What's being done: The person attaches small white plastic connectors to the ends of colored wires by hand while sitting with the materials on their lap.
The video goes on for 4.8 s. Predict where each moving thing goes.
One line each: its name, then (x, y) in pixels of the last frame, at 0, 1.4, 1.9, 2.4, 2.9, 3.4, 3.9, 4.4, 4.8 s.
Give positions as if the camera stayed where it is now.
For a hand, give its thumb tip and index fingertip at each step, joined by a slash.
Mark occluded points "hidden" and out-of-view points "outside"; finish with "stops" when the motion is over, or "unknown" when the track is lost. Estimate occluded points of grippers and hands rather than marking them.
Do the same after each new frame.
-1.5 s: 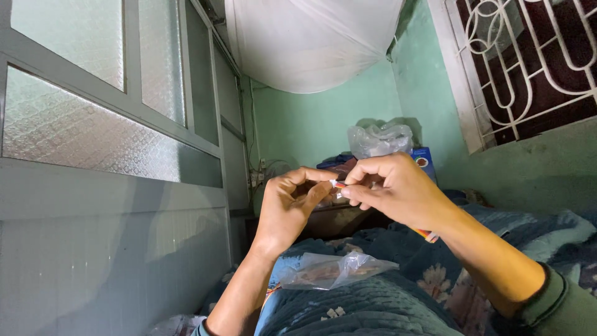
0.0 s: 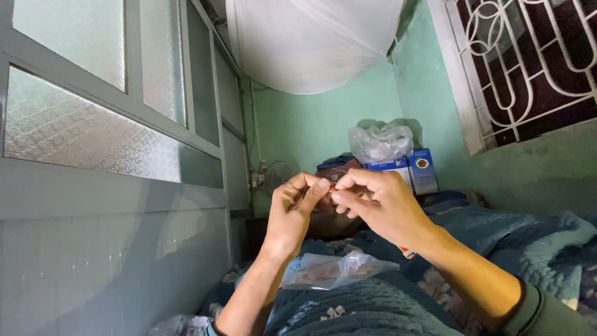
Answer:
multicolored wire bundle: hidden hidden hidden (335, 241) (350, 189) (342, 174) (348, 178) (361, 209) (356, 244)
left hand: (327, 181)/(329, 195) (248, 301)/(254, 294) (329, 267)/(330, 252) (323, 270)/(317, 240) (301, 206)/(294, 186) (333, 223)/(334, 223) (334, 231)/(335, 232) (347, 255)/(348, 256) (346, 203)/(343, 200)
right hand: (336, 195)/(337, 200) (356, 255)/(351, 250) (360, 263)/(354, 253) (354, 235)/(357, 236) (368, 213)/(366, 219) (339, 215)/(333, 210) (337, 217)/(332, 214) (365, 189)/(362, 192) (341, 217)/(352, 228)

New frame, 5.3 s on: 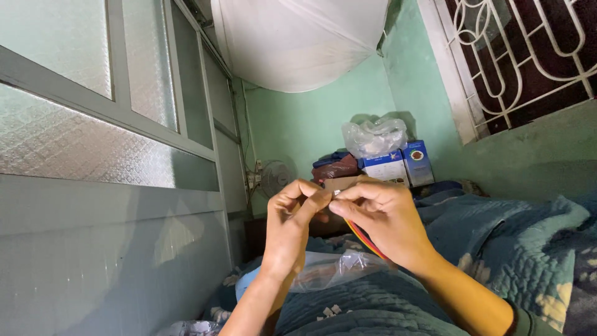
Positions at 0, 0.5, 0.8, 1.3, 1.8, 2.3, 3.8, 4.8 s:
multicolored wire bundle: (364, 237) (386, 224) (386, 221) (387, 221) (388, 217) (382, 216) (379, 212) (377, 210)
left hand: (329, 193)/(327, 204) (338, 322)/(351, 321) (346, 316)/(350, 319) (337, 308)/(351, 306) (326, 224)/(331, 216) (322, 177)/(333, 176) (323, 188)/(331, 179) (324, 187)/(333, 180)
right hand: (333, 208)/(333, 212) (353, 200)/(355, 205) (353, 198)/(359, 204) (354, 199)/(361, 206) (353, 199)/(358, 204) (346, 196)/(349, 198) (345, 190)/(361, 198) (338, 188)/(345, 196)

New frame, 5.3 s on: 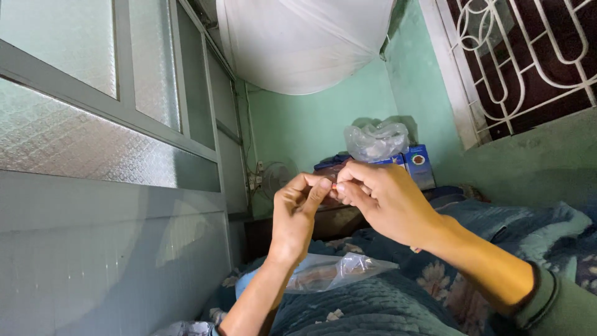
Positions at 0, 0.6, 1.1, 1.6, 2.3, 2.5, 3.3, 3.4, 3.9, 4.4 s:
multicolored wire bundle: (373, 217) (375, 215) (361, 215) (356, 226) (333, 223) (288, 221) hidden hidden hidden hidden
small white plastic connector: (331, 186) (330, 187) (324, 183) (326, 182) (313, 183) (279, 172) hidden hidden hidden hidden
multicolored wire bundle: hidden hidden hidden hidden hidden hidden (329, 247) (327, 234) (336, 194) (347, 170)
left hand: (330, 180)/(336, 188) (327, 180)/(331, 193) (325, 179)/(328, 189) (327, 187)/(327, 179) (320, 194)/(320, 176) (286, 190)/(287, 168) (257, 306)/(268, 295) (263, 312)/(273, 297) (321, 238)/(319, 228) (336, 212)/(338, 213)
right hand: (342, 188)/(346, 195) (339, 190)/(342, 196) (338, 197)/(337, 198) (332, 195)/(332, 200) (357, 263)/(349, 258) (357, 270)/(352, 266) (350, 254)/(357, 249) (352, 246)/(351, 240) (346, 213)/(341, 212) (337, 191)/(341, 198)

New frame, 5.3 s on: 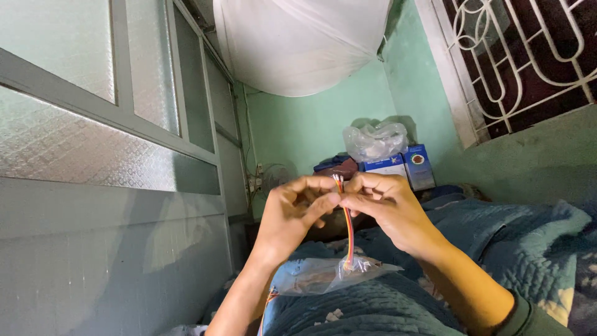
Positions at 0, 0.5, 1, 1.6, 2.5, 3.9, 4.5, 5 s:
multicolored wire bundle: (349, 222) (364, 237) (383, 228) (385, 222) (387, 222) (380, 215) (383, 219) (385, 215)
left hand: (336, 200)/(333, 187) (340, 194)/(344, 193) (346, 200)/(343, 195) (329, 325)/(324, 329) (324, 309)/(333, 314) (322, 184)/(332, 181) (325, 196)/(332, 186) (321, 190)/(332, 180)
right hand: (336, 198)/(342, 205) (342, 210)/(353, 218) (346, 198)/(348, 207) (350, 202)/(353, 207) (349, 204)/(353, 208) (342, 199)/(349, 204) (343, 199)/(348, 208) (346, 199)/(345, 202)

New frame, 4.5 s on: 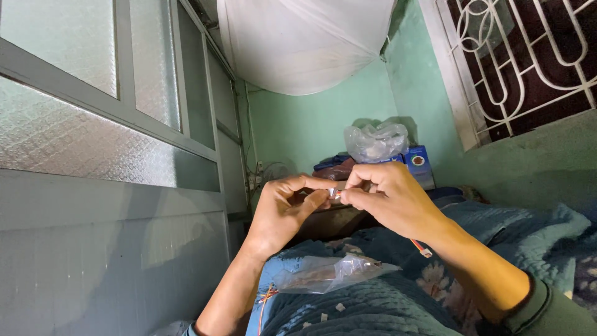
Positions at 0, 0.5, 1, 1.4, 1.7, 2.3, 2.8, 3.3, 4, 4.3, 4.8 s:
multicolored wire bundle: (384, 218) (387, 214) (381, 210) (379, 209) (378, 210) (371, 215) (371, 214) (363, 215) (332, 229) (332, 229) (341, 235)
small white plastic connector: (332, 192) (333, 189) (332, 187) (330, 187) (331, 187) (332, 187) (329, 186) (324, 187) (315, 177) (323, 186) (316, 185)
left hand: (327, 195)/(335, 184) (324, 188)/(335, 179) (327, 190)/(336, 183) (324, 191)/(335, 184) (326, 188)/(335, 182) (333, 185)/(337, 193) (323, 182)/(330, 194) (318, 183)/(324, 194) (324, 189)/(318, 172) (325, 200)/(327, 179) (325, 196)/(321, 180)
right hand: (346, 197)/(351, 207) (348, 197)/(348, 200) (345, 192)/(353, 198) (345, 192)/(345, 195) (345, 195)/(345, 199) (340, 188)/(338, 195) (339, 188)/(338, 193) (334, 194)/(332, 198) (346, 207)/(346, 218) (351, 259)/(345, 253) (334, 212)/(333, 208)

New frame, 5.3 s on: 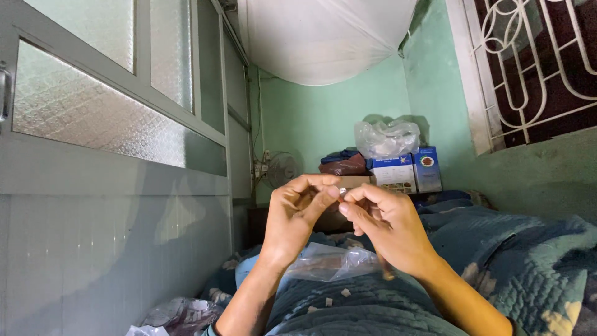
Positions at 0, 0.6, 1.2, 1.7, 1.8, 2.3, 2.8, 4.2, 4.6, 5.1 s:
small white plastic connector: (341, 190) (328, 191) (333, 191) (335, 193) (336, 194) (338, 198) (336, 195) hidden hidden hidden
multicolored wire bundle: hidden hidden hidden hidden hidden hidden hidden hidden (331, 253) (350, 166)
left hand: (342, 191)/(342, 184) (326, 189)/(331, 192) (336, 203)/(343, 187) (336, 204)/(343, 190) (336, 205)/(343, 191) (340, 209)/(347, 193) (333, 205)/(338, 191) (237, 313)/(255, 304) (306, 244)/(311, 239) (299, 175)/(291, 177)
right hand: (343, 208)/(344, 215) (343, 210)/(338, 213) (349, 211)/(346, 212) (349, 211)/(345, 212) (344, 215)/(343, 213) (348, 216)/(349, 217) (348, 215)/(349, 213) (350, 267)/(346, 260) (346, 259)/(348, 255) (352, 174)/(352, 177)

